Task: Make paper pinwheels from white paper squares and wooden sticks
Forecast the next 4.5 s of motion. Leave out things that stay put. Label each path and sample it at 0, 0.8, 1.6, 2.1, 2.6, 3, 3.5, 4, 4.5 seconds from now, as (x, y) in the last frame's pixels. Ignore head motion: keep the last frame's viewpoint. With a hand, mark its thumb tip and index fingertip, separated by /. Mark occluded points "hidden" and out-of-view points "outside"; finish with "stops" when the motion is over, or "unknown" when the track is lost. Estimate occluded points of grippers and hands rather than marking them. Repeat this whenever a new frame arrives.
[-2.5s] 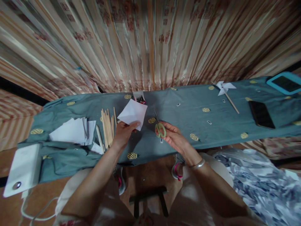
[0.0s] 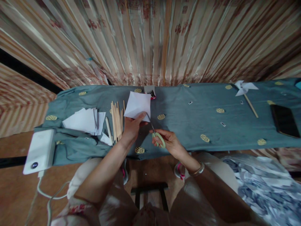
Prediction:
creased white paper square: (138, 107) (141, 107) (142, 108) (143, 109) (143, 110) (144, 109) (140, 110) (158, 123) (166, 123)
green-handled scissors: (155, 133) (155, 131) (156, 131) (156, 131) (155, 131) (156, 131) (155, 133) (181, 115) (185, 111)
left hand: (148, 113)/(143, 111) (148, 115)/(146, 112) (150, 116)/(147, 114) (150, 118)/(147, 114) (150, 119)/(147, 114) (150, 118)/(147, 114) (146, 112)/(143, 110) (157, 126)/(155, 121) (159, 128)/(157, 130)
right hand: (154, 138)/(150, 133) (154, 138)/(151, 133) (155, 138)/(152, 133) (155, 138)/(152, 133) (155, 138)/(152, 133) (155, 138)/(152, 133) (153, 142)/(150, 136) (175, 119)/(173, 115) (174, 116)/(178, 112)

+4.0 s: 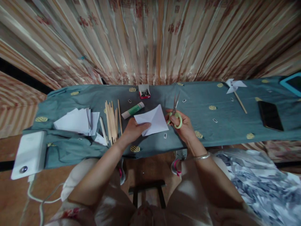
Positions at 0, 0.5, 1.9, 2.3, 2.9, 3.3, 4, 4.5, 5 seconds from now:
creased white paper square: (152, 121) (160, 121) (140, 103) (141, 103) (140, 103) (141, 104) (142, 105) (144, 106) (145, 106)
green-handled scissors: (174, 112) (178, 109) (156, 131) stops
left hand: (151, 124)/(149, 119) (153, 126)/(152, 128) (134, 103)/(139, 106) (135, 104)/(140, 107) (135, 104)/(139, 106) (135, 104)/(139, 107) (135, 105)/(141, 108) (138, 106)/(143, 110) (140, 107)/(144, 111)
right hand: (168, 117)/(166, 113) (168, 114)/(172, 110) (154, 138)/(150, 134) stops

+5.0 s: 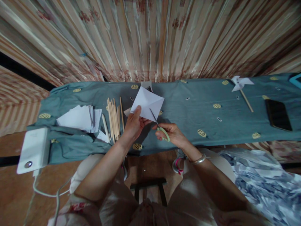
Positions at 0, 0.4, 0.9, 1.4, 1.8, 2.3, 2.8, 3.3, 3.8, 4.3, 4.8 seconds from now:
creased white paper square: (147, 104) (148, 104) (147, 105) (147, 104) (141, 101) (150, 110) (160, 127) (161, 115) (153, 109) (141, 102) (145, 105)
green-handled scissors: (159, 126) (159, 126) (158, 127) (158, 126) (159, 132) (182, 116) (179, 118) (180, 113) (173, 116) (162, 129) (161, 129)
left hand: (142, 104)/(146, 108) (142, 105)/(146, 109) (142, 105)/(147, 109) (142, 105)/(147, 108) (135, 102)/(139, 103) (144, 108)/(146, 108) (157, 121)/(156, 123) (163, 122)/(163, 119) (150, 112)/(151, 110) (138, 106)/(144, 100) (142, 109)/(147, 103)
right hand: (155, 135)/(154, 131) (154, 135)/(154, 131) (154, 134)/(154, 131) (154, 135)/(154, 131) (156, 139)/(155, 137) (176, 119)/(174, 118) (169, 125)/(171, 119) (168, 116)/(173, 113) (163, 118)/(165, 116) (156, 135)/(155, 133) (156, 135)/(155, 135)

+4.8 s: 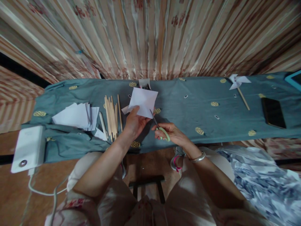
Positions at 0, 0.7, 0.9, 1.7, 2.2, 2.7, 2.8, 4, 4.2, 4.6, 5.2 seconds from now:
left hand: (140, 106)/(145, 101) (140, 107)/(144, 103) (140, 107)/(144, 103) (139, 107)/(142, 103) (140, 107)/(143, 103) (142, 108)/(145, 105) (142, 108)/(144, 105) (143, 110)/(145, 106) (143, 110)/(145, 107) (142, 110)/(145, 107) (136, 104)/(138, 98)

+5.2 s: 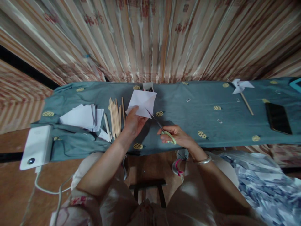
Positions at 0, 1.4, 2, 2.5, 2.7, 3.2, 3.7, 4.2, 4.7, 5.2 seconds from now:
creased white paper square: (142, 104) (160, 119) (156, 115) (146, 106) (145, 105) (147, 106) (147, 107) (147, 106) (146, 107) (149, 108)
green-handled scissors: (162, 130) (180, 113) (176, 115) (165, 127) (163, 130) stops
left hand: (140, 106)/(142, 101) (151, 107)/(159, 111) (156, 116)/(158, 113) (140, 107)/(147, 103) (140, 105)/(146, 102) (141, 106)/(148, 103) (142, 107)/(148, 104) (141, 107)/(147, 103) (141, 106)/(146, 102) (144, 108)/(148, 105)
right hand: (160, 137)/(160, 136) (170, 119)/(172, 115) (165, 118)/(168, 116) (160, 128)/(158, 130) (158, 136)/(156, 136) stops

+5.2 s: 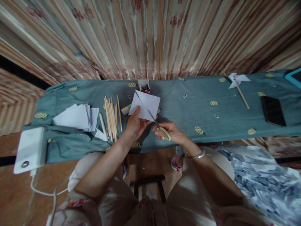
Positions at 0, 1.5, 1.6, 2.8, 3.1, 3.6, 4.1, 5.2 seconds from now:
creased white paper square: (145, 105) (146, 107) (145, 107) (140, 104) (150, 112) (155, 118) (155, 121) (157, 120)
green-handled scissors: (159, 127) (158, 126) (158, 126) (172, 124) (182, 115) (185, 113) stops
left hand: (140, 105)/(144, 102) (141, 107)/(147, 104) (141, 107)/(147, 104) (135, 105)/(140, 101) (145, 111)/(150, 108) (153, 116)/(158, 115) (163, 136)/(166, 139) (154, 125)/(157, 121)
right hand: (154, 133)/(155, 134) (152, 134)/(155, 133) (151, 134)/(155, 133) (166, 130)/(169, 124) (180, 120)/(184, 112) (188, 117)/(189, 114) (172, 115)/(169, 113) (165, 129)/(159, 131)

